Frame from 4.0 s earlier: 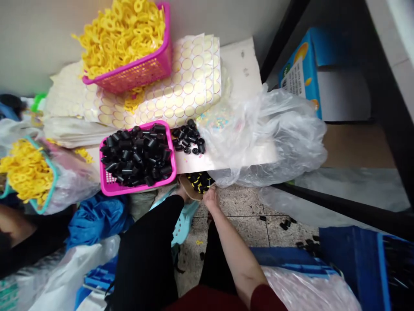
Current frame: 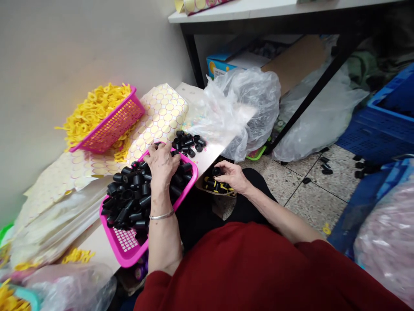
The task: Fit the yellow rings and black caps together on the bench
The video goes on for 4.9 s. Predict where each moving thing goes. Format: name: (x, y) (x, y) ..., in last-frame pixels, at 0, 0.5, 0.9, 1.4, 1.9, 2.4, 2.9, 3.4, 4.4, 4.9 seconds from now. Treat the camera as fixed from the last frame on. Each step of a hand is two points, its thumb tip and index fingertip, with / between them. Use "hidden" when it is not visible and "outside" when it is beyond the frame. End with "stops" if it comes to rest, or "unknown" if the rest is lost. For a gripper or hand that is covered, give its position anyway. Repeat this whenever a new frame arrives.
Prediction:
black plastic cap: (217, 171) (222, 170) (226, 170) (232, 169) (238, 176) (234, 176) (219, 162) (214, 154) (207, 143) (207, 143)
left hand: (176, 154)/(175, 151) (217, 174)/(220, 173) (217, 175)/(220, 174) (220, 167)/(221, 165) (226, 173)/(225, 170) (232, 174)/(230, 167) (214, 176)/(211, 163) (210, 178)/(201, 168) (219, 158)/(211, 148) (215, 154)/(207, 149)
right hand: (215, 178)/(214, 168) (200, 149)/(196, 144) (196, 151)/(193, 152) (223, 175)/(221, 164) (229, 185)/(230, 160) (229, 185)/(226, 156) (213, 167)/(212, 153) (204, 149)/(202, 139) (213, 134)/(210, 124) (211, 133)/(207, 121)

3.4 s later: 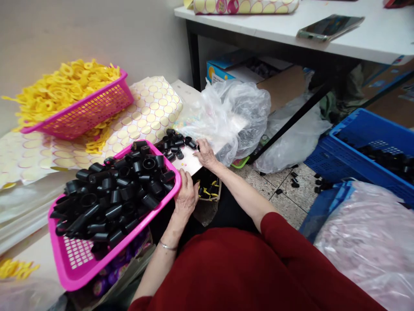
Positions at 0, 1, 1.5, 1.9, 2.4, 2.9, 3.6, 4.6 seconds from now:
black plastic cap: (205, 159) (198, 146) (198, 146) (198, 146) (201, 148) (206, 155) (205, 149) (193, 144)
left hand: (197, 183)/(189, 171) (209, 164)/(201, 152) (205, 158)/(197, 152) (189, 160)/(192, 156) (189, 155)/(189, 150) (183, 153)/(179, 150) (187, 154)/(184, 152) (196, 158)/(193, 152)
right hand: (194, 152)/(194, 142) (205, 138)/(203, 128) (203, 137)/(200, 124) (204, 144)/(199, 139) (199, 152)/(197, 146) (201, 161)/(203, 152) (203, 154)/(202, 146) (192, 145)/(193, 138)

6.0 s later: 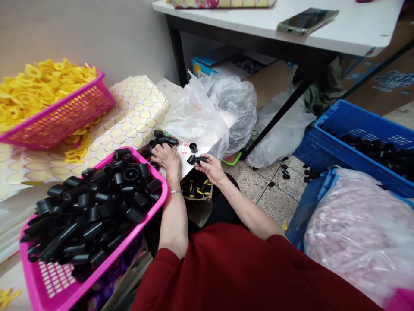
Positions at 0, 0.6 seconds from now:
black plastic cap: (193, 160) (205, 157)
left hand: (172, 146)/(169, 147) (195, 162)/(193, 156)

